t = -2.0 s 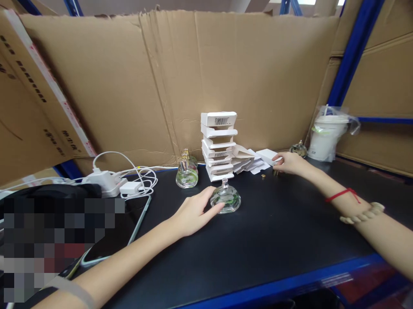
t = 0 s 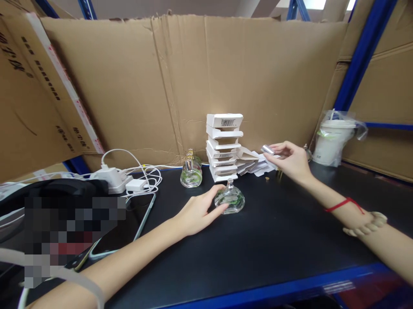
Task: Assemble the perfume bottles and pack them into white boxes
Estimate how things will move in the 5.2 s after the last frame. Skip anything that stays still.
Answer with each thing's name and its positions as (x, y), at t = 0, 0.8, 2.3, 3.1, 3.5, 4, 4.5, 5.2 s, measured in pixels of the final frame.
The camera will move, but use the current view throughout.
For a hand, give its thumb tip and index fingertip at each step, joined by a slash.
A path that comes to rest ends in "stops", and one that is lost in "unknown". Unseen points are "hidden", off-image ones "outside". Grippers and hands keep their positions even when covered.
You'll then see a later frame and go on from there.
silver perfume cap: (268, 150) (242, 173) (238, 176) stops
left hand: (226, 205)/(225, 190) (229, 208)/(230, 190) (224, 213)/(239, 190) (226, 216)/(240, 193) (226, 212)/(239, 189) (225, 212)/(234, 185) stops
right hand: (264, 156)/(274, 155) (238, 177)/(233, 168) (241, 177)/(237, 166) (244, 174)/(239, 167) (245, 174)/(240, 166) (244, 176)/(240, 169) stops

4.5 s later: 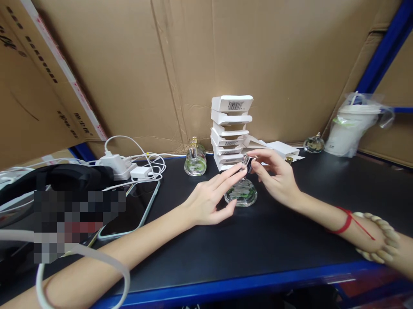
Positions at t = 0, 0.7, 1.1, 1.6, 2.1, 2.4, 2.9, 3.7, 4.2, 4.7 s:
glass perfume bottle with silver neck: (241, 193) (240, 193) (240, 192) (241, 193) (239, 193) (236, 189) (220, 183) (198, 166) (196, 165) (196, 169)
silver perfume cap: (247, 164) (246, 165) (246, 165) (242, 173) (241, 176) (237, 170) (219, 169) (197, 156) stops
left hand: (232, 199)/(248, 174) (231, 199)/(245, 174) (230, 197)/(241, 172) (233, 193)/(232, 178) (236, 195)/(232, 186) (232, 191)/(229, 174) (223, 183)/(222, 158) (206, 171)/(185, 156) (205, 168)/(188, 156) (215, 171)/(193, 145)
right hand: (251, 164)/(247, 157) (251, 164)/(247, 158) (252, 164)/(247, 157) (240, 188)/(239, 167) (242, 195)/(240, 173) (238, 204)/(232, 161) (235, 201)/(223, 184) (238, 199)/(227, 189) stops

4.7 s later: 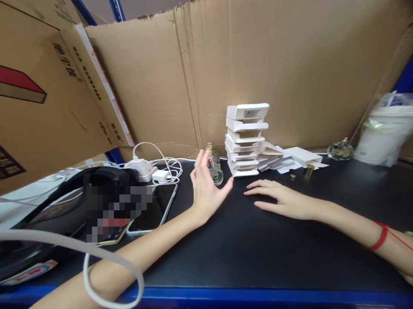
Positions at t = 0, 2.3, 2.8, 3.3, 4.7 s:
glass perfume bottle with gold neck: (340, 151) hidden hidden hidden (245, 190)
small gold spray nozzle: (292, 177) (292, 177) (292, 177) (292, 177) (278, 174)
left hand: (230, 177)/(210, 151) (238, 196)/(241, 200) (238, 197)/(240, 201) (239, 197)/(240, 200) (241, 188)/(239, 178)

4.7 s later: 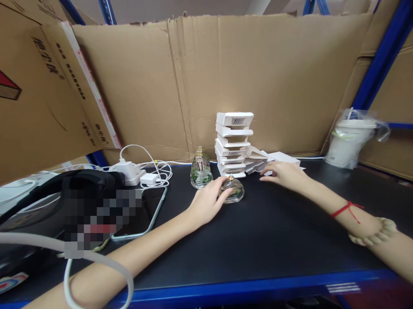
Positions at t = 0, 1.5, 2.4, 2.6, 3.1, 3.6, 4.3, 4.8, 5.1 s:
glass perfume bottle with gold neck: (232, 191) (241, 203) stops
small gold spray nozzle: (262, 176) (243, 177) (241, 187) stops
gold perfume cap: (288, 173) (288, 173) (288, 173) (288, 173) (288, 173) (288, 173) (287, 171) (286, 169) (284, 165)
left hand: (229, 189)/(228, 180) (239, 203)/(239, 191) stops
right hand: (260, 180)/(261, 179) (246, 179)/(241, 178) (243, 189)/(239, 187) (243, 190)/(238, 187) (242, 192)/(241, 185) (242, 192)/(239, 188) (257, 175)/(252, 171) (281, 174)/(280, 170) (281, 166)/(281, 167)

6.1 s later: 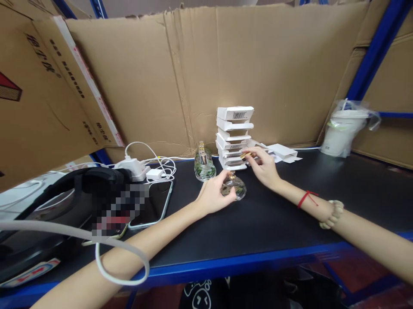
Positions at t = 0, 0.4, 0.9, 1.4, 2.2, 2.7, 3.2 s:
glass perfume bottle with gold neck: (234, 188) (228, 187) (227, 187) (228, 188) (210, 178) (211, 173) (208, 175)
gold perfume cap: (246, 156) (229, 168) (225, 173) (225, 172) (207, 165) stops
left hand: (233, 189)/(233, 179) (230, 177)/(224, 178) (232, 185)/(230, 172) (232, 184)/(228, 175) (214, 176)/(201, 165) (215, 174)/(212, 158) (233, 198)/(234, 199)
right hand: (246, 155)/(241, 154) (228, 159)/(223, 160) (220, 178)/(212, 167) (222, 176)/(212, 170) (226, 182)/(213, 171) (245, 156)/(238, 146) (244, 159)/(236, 148)

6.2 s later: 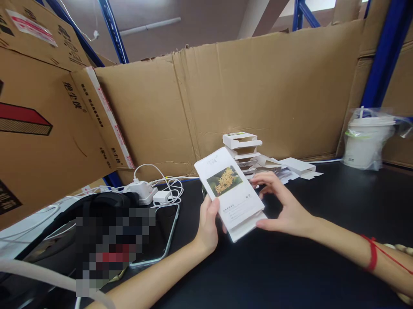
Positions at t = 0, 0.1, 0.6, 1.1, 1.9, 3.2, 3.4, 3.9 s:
white box with flower picture: (230, 192) (225, 189) (223, 184) (222, 182) (225, 186) (236, 173) stops
right hand: (251, 221)/(251, 184) (249, 222)/(243, 181) (249, 210)/(244, 184) (248, 207)/(257, 198) (248, 204)/(255, 194) (250, 203)/(251, 165) (251, 208)/(242, 174) (256, 206)/(248, 172)

